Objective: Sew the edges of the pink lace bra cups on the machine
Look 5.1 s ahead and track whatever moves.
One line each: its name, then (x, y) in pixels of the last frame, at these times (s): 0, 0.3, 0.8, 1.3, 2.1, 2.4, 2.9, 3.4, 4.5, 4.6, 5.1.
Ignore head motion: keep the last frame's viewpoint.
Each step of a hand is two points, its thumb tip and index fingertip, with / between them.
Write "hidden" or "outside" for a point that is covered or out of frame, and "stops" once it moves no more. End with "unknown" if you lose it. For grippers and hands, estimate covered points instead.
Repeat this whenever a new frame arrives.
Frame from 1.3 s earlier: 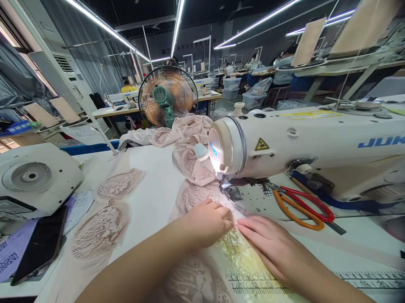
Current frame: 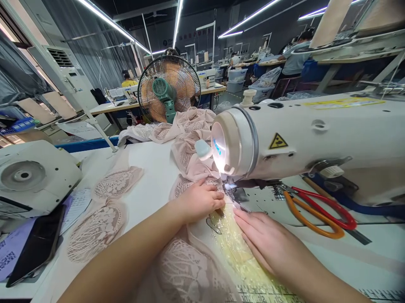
pink lace two-cup bra piece: (184, 231) (184, 224) (185, 254) (199, 223) (213, 240) (214, 238) (212, 226) (223, 221) (206, 188) (207, 187) (204, 178)
left hand: (218, 204)/(221, 206) (216, 197)/(218, 197) (220, 259)/(218, 244) (205, 189)/(203, 196) (212, 215)/(219, 200) (214, 215)/(220, 199) (210, 198)/(213, 196) (234, 253)/(210, 223) (200, 207)/(200, 176) (200, 206)/(200, 175) (197, 192)/(193, 167)
right hand: (248, 232)/(233, 218) (248, 232)/(233, 217) (250, 234)/(234, 220) (243, 272)/(228, 236) (247, 230)/(234, 217) (248, 227)/(235, 215) (242, 218)/(233, 206) (254, 238)/(245, 242) unknown

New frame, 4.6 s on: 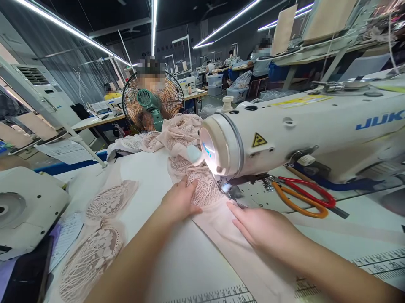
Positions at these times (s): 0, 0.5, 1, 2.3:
pink lace two-cup bra piece: (204, 190) (199, 182) (197, 174) (192, 173)
left hand: (200, 211)/(195, 180) (195, 197)/(188, 173) (188, 185)/(185, 171) (219, 222)/(221, 220)

